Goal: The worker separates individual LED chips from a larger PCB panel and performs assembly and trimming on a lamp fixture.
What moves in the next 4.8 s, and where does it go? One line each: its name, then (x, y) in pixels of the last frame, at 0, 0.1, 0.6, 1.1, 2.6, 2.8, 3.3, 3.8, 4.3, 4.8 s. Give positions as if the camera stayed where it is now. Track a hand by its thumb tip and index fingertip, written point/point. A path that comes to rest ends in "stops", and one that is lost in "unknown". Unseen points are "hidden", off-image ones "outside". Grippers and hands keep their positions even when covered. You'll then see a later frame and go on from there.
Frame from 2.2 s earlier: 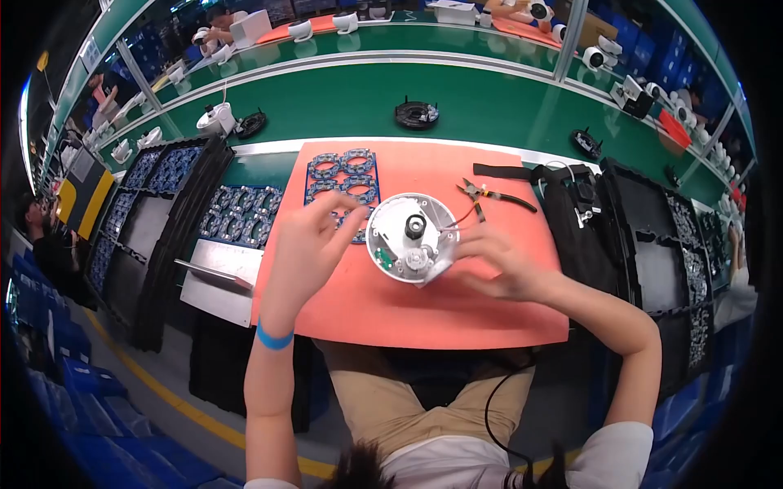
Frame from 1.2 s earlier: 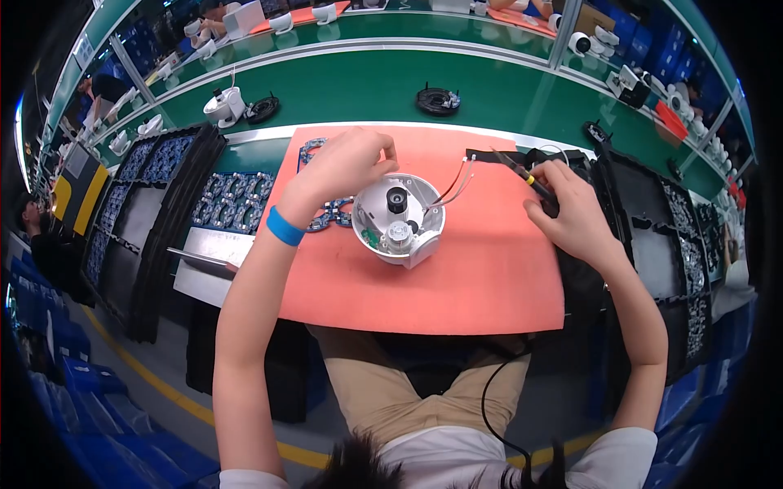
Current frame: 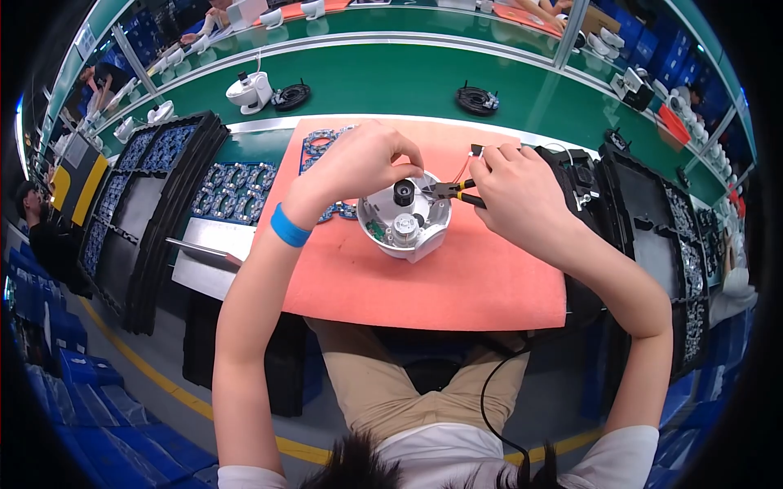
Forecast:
black-handled cutting pliers: (458, 191) (459, 191) (487, 237) (480, 228) stops
blue PCB panel of six rings: (328, 169) (328, 169) (328, 169) (328, 169) (363, 163) (362, 166) (349, 165) (381, 162) (396, 148) (397, 148)
white dome lamp fixture: (404, 213) (404, 213) (404, 213) (409, 186) (463, 84) stops
left hand: (416, 173)/(415, 169) (416, 171)/(415, 167) (375, 375)/(376, 370) (413, 332)/(411, 317) (265, 221)/(282, 206) (330, 159)/(374, 147) (323, 150)/(365, 137) (346, 143)/(399, 140) (340, 145)/(400, 146) (358, 147)/(403, 141)
right hand: (487, 196)/(490, 174) (490, 191)/(492, 173) (490, 253)/(493, 218) (445, 228)/(440, 203) (392, 98)/(394, 86) (397, 110)/(402, 99) (369, 208)/(368, 196) (384, 201)/(386, 191) (381, 200)/(383, 191) (381, 193)/(379, 182)

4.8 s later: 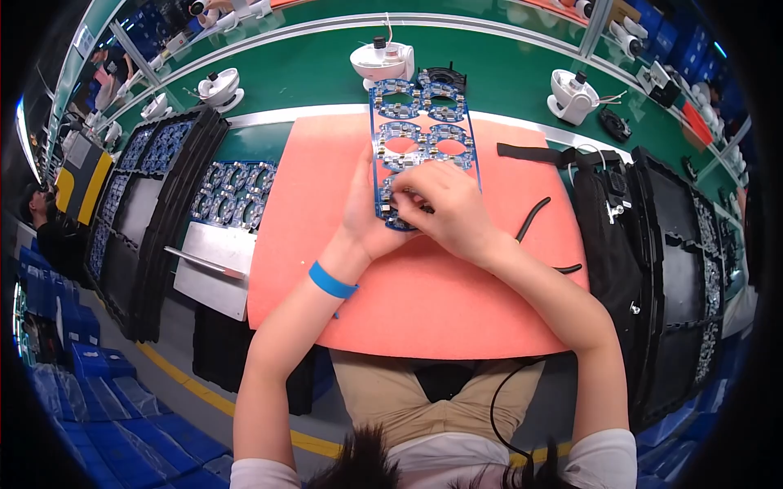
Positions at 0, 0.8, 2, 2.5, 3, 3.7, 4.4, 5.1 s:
blue PCB panel of six rings: (422, 150) (416, 154) (411, 152) (407, 150) stops
left hand: (373, 143)/(427, 137) (366, 145)/(423, 133) (349, 143)/(410, 132) (341, 141)/(407, 129) (345, 145)/(408, 133) stops
right hand: (399, 199)/(398, 186) (406, 210)/(408, 203) (427, 190)/(422, 177) (436, 198)/(433, 188) (420, 200)/(424, 193) (435, 203)/(431, 195) (436, 205)/(436, 192) (443, 192)/(447, 181)

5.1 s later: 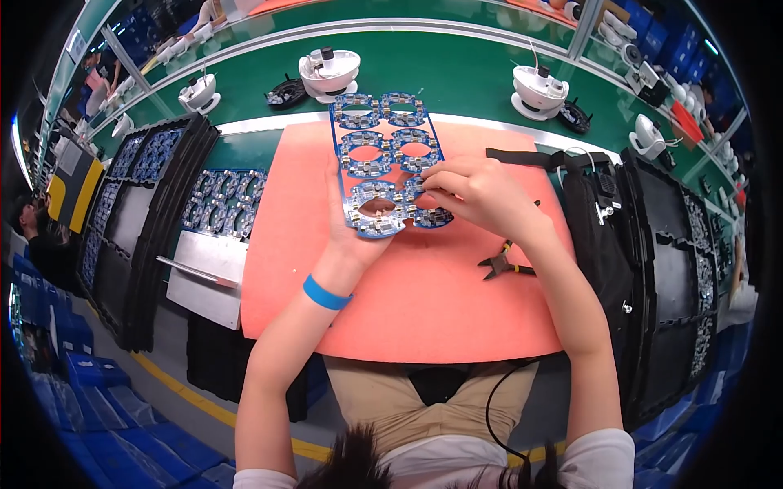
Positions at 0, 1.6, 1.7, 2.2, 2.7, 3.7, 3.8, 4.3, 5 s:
black-handled cutting pliers: (509, 262) (509, 262) (509, 262) (509, 262) (509, 262) (509, 262) (509, 262) (509, 262) (502, 287)
blue PCB panel of six rings: (389, 161) (379, 143) (375, 144) (392, 135) (339, 129) (310, 174) stops
white dome lamp fixture: (540, 92) (540, 92) (540, 92) (540, 92) (540, 92) (597, 110) (584, 94) (463, 175) (455, 181)
left hand: (331, 154)/(389, 141) (319, 149)/(372, 136) (315, 149)/(372, 135) (341, 143)/(390, 158) (440, 232)/(413, 242) (384, 203)/(390, 200) (380, 203)/(389, 200) (391, 212)/(410, 207) (408, 180)/(399, 179)
right hand: (431, 200)/(435, 189) (425, 200)/(420, 190) (425, 199)/(424, 189) (457, 131)/(447, 129) (377, 120)/(374, 121) (596, 110)/(596, 104) (586, 108)/(589, 100) (490, 213)/(487, 203) (535, 291)/(535, 246)

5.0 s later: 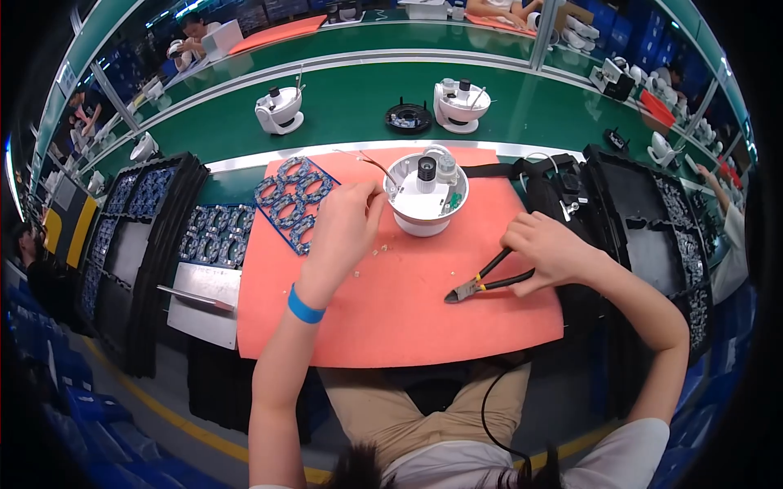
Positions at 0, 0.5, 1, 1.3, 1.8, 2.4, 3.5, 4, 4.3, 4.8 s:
black-handled cutting pliers: (481, 284) (433, 186) (427, 187) (447, 221) (422, 274) (422, 274) (422, 274) (430, 271) (426, 275) (409, 230)
white dome lamp fixture: (426, 191) (426, 191) (426, 191) (426, 191) (405, 182) (418, 108) stops
white dome lamp fixture: (461, 105) (461, 105) (461, 105) (461, 105) (461, 105) (461, 105) (333, 258) (337, 253) stops
left hand: (383, 196)/(375, 196) (382, 173)/(376, 174) (382, 177)/(376, 177) (354, 196)/(347, 200) (369, 253)/(357, 254) (361, 255)/(351, 257) (263, 268)/(269, 268) (358, 204)/(359, 195) (361, 207)/(359, 207) (345, 209)/(340, 207)
right hand: (515, 285)/(508, 243) (464, 209)/(472, 161) (457, 208)/(468, 166) (479, 240)/(485, 200) (429, 220)/(422, 203) (451, 95)/(458, 85) (391, 300)/(391, 298) (467, 279)/(454, 242) (471, 286)/(464, 243) (460, 252)/(455, 201)

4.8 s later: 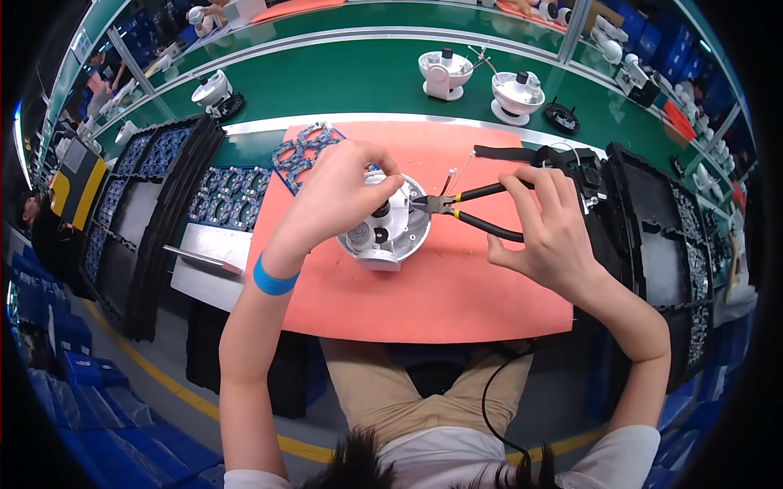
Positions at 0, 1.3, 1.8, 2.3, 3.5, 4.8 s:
black-handled cutting pliers: (458, 207) (470, 242) (470, 242) (470, 242) (472, 237) (494, 243)
white dome lamp fixture: (384, 222) (396, 133) (436, 65) (526, 89) stops
white dome lamp fixture: (444, 73) (444, 73) (444, 73) (518, 69) (403, 219) (403, 219)
left hand: (394, 180)/(388, 177) (315, 229)/(312, 237) (383, 226)/(379, 220) (383, 226)/(377, 206) (383, 179)/(389, 162) (342, 172)/(342, 165)
right hand: (505, 233)/(509, 181) (426, 175)/(417, 164) (446, 91)/(446, 76) (504, 100)/(508, 81) (493, 262)/(491, 210) (528, 261)/(522, 222)

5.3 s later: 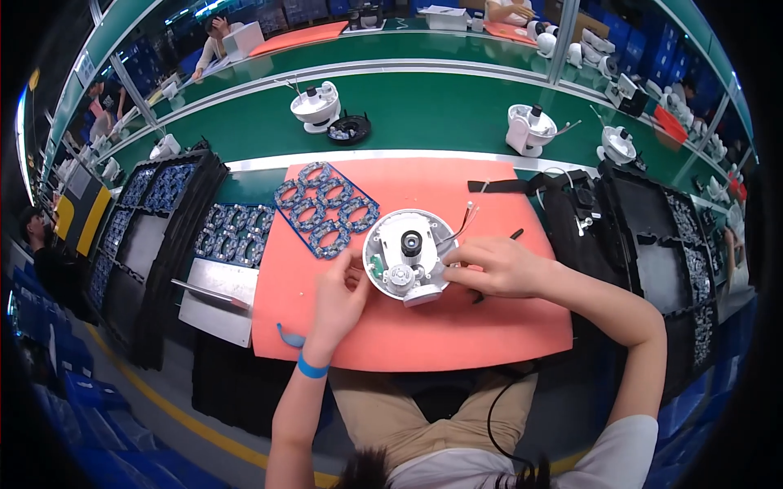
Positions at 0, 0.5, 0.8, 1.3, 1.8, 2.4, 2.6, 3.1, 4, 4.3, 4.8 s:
black-handled cutting pliers: (492, 284) (492, 284) (492, 284) (492, 284) (492, 284) (506, 278) (492, 203) (419, 225) (439, 203) (504, 276) (479, 291)
white dome lamp fixture: (410, 256) (453, 112) (462, 111) stops
white dome lamp fixture: (316, 106) (316, 106) (316, 106) (326, 104) (397, 252) (409, 261) (409, 261) (409, 261) (409, 261) (409, 261) (414, 251)
left hand: (369, 271)/(368, 261) (381, 284)/(389, 264) (378, 287)/(388, 276) (384, 294)/(393, 282) (368, 280)/(362, 258) (374, 251)/(373, 244) (376, 240)/(376, 234) (377, 228)/(378, 223) (352, 229)/(353, 222) (353, 278)/(354, 270) (377, 279)/(377, 259)
right hand: (462, 277)/(447, 273) (467, 129)/(469, 125) (421, 121)/(419, 105) (351, 118)/(340, 111) (443, 295)/(426, 288) (532, 283)/(522, 249) (519, 225)/(506, 185) (455, 226)/(435, 190) (475, 212)/(469, 183) (529, 282)/(514, 249) (461, 275)/(452, 266)

